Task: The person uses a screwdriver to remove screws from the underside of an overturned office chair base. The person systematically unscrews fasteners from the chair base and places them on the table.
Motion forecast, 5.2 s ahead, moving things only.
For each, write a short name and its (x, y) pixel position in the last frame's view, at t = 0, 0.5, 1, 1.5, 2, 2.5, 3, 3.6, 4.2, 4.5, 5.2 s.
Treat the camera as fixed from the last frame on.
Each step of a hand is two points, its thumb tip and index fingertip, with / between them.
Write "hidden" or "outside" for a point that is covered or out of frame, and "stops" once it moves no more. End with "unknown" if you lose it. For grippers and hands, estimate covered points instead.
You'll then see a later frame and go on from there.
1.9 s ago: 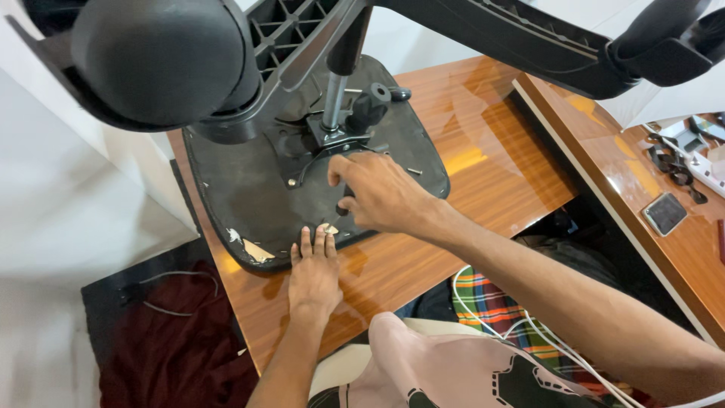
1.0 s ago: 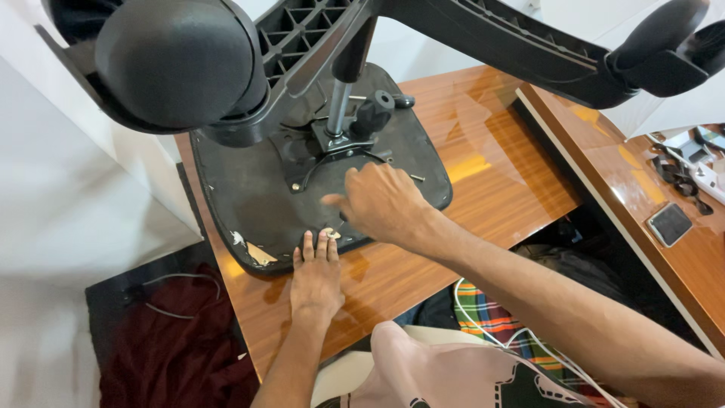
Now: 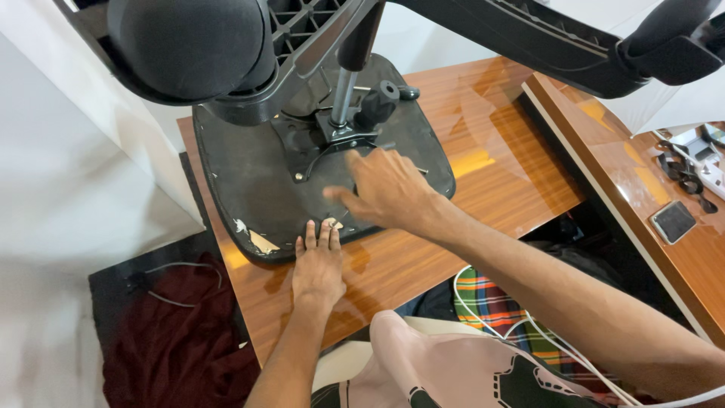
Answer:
left hand: (331, 273)/(332, 226) (334, 269)/(332, 226) (335, 272)/(333, 227) (338, 277)/(334, 225) (340, 280)/(336, 225) (343, 279)/(336, 224) (337, 269)/(337, 223) (343, 258)/(337, 226) stops
right hand: (346, 194)/(364, 183) (348, 205)/(357, 182) (369, 196)/(359, 176) (364, 182)/(357, 166) (363, 188)/(367, 175) (355, 189)/(365, 167) (356, 190)/(367, 179) (370, 215)/(359, 202) (357, 211)/(350, 187) (359, 212)/(345, 189) (353, 215)/(349, 189)

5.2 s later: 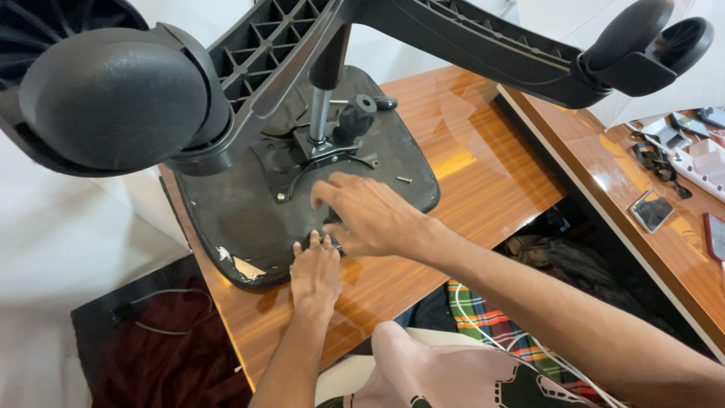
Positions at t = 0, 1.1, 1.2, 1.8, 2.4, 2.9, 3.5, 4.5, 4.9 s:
black-handled screwdriver: (332, 219) (338, 219) (339, 219) (335, 224) (328, 208) (315, 219) (329, 215) (325, 210) (324, 211)
left hand: (328, 269)/(325, 240) (323, 277)/(322, 232) (322, 279)/(322, 232) (323, 280)/(321, 235) (322, 280)/(322, 249) (324, 284)/(322, 239) (331, 269)/(321, 235) (324, 279)/(319, 238) (324, 280)/(320, 238)
right hand: (330, 231)/(324, 205) (345, 229)/(340, 212) (348, 230)/(342, 213) (352, 235)/(342, 222) (324, 217)/(324, 185) (329, 233)/(298, 211) (336, 225)/(310, 200) (338, 209)/(310, 186) (338, 208)/(306, 185)

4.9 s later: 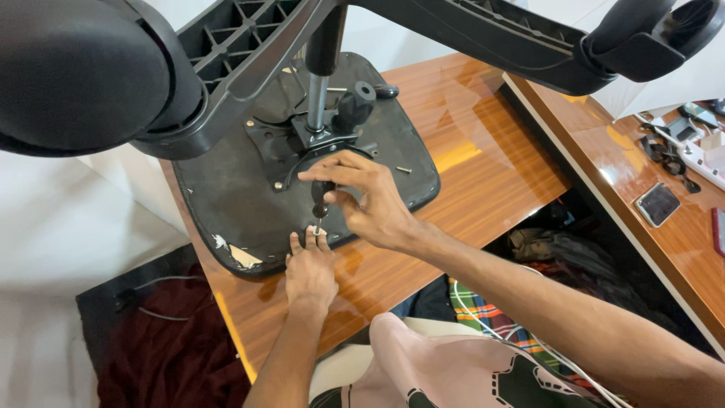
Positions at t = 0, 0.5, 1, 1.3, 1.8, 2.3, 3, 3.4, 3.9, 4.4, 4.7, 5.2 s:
black-handled screwdriver: (321, 203) (325, 200) (325, 197) (323, 203) (330, 200) (335, 196) (399, 164) (411, 175) (413, 181) (430, 187) (418, 217) (388, 258)
left hand: (323, 273)/(319, 231) (327, 279)/(319, 229) (337, 284)/(323, 229) (337, 280)/(322, 225) (338, 280)/(322, 225) (342, 281)/(323, 225) (334, 280)/(321, 225) (337, 283)/(321, 228) (331, 281)/(321, 233) stops
right hand: (335, 200)/(303, 175) (336, 201)/(314, 167) (337, 188)/(322, 163) (329, 198)/(320, 175) (344, 191)/(333, 168) (352, 188)/(339, 164) (415, 162)/(416, 134) (423, 170)/(429, 142) (429, 175)/(435, 149) (448, 182)/(453, 159) (435, 229)/(431, 216) (414, 292)/(393, 288)

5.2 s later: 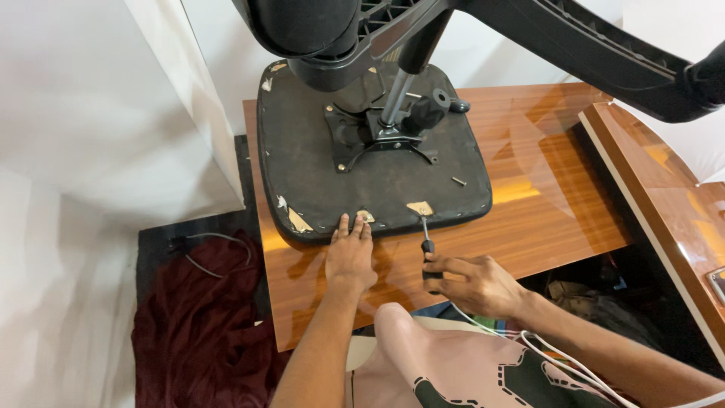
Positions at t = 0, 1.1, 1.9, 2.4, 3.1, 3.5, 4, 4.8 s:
black-handled screwdriver: (429, 254) (422, 196) (414, 189) (400, 191) (384, 183) stops
left hand: (367, 268)/(365, 222) (371, 216)/(368, 207) (367, 218)/(369, 214) (369, 219)/(370, 212) (375, 222)/(370, 220) (372, 224)/(370, 216) (369, 215)/(366, 211) (370, 217)/(366, 216)
right hand: (449, 292)/(430, 282) (445, 198)/(453, 173) (430, 192)/(434, 165) (410, 199)/(412, 165) (370, 190)/(379, 153) (376, 200)/(386, 158) (375, 206)/(385, 164) (372, 203)/(386, 158)

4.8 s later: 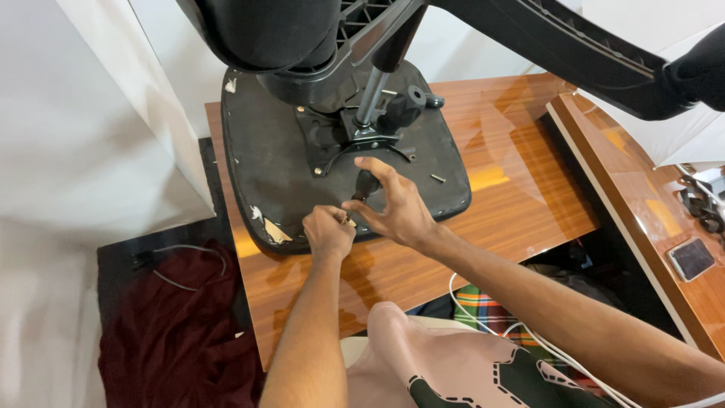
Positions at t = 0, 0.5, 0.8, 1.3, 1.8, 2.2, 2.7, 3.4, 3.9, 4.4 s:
black-handled screwdriver: (362, 190) (357, 190) (358, 190) (361, 190) (357, 193) (361, 188) (362, 181) (354, 177) (361, 180) (366, 189)
left hand: (349, 220)/(345, 218) (355, 223)/(345, 225) (351, 222)/(346, 222) (348, 223)/(346, 224) (354, 224)/(345, 227) (348, 224)/(344, 225) (342, 225)/(343, 218) (345, 231)/(341, 215) stops
right hand: (351, 207)/(363, 161) (350, 208)/(353, 160) (344, 209)/(354, 158) (344, 208)/(360, 158) (350, 211)/(357, 164) (353, 204)/(368, 155) (355, 197)/(368, 148) (348, 192)/(356, 144) (359, 190)/(367, 147) (361, 198)/(374, 158)

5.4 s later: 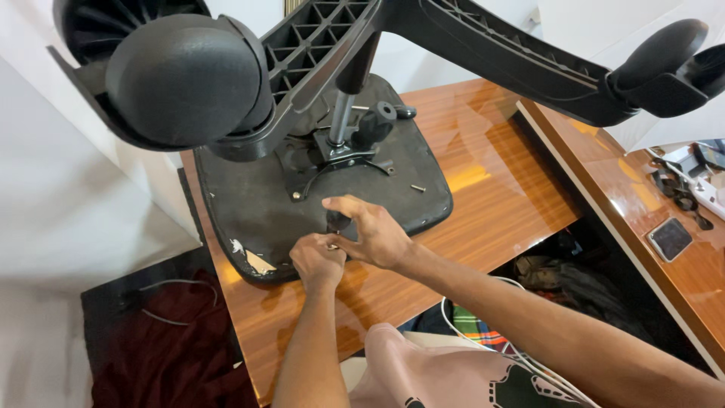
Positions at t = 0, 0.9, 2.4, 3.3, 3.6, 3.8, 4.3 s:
black-handled screwdriver: (336, 222) (334, 209) (332, 209) (328, 216) (332, 206) stops
right hand: (326, 241)/(329, 197) (327, 228)/(329, 178) (325, 224)/(323, 176) (323, 231)/(318, 184) (319, 225)/(324, 172) (326, 227)/(325, 177) (326, 226)/(333, 172)

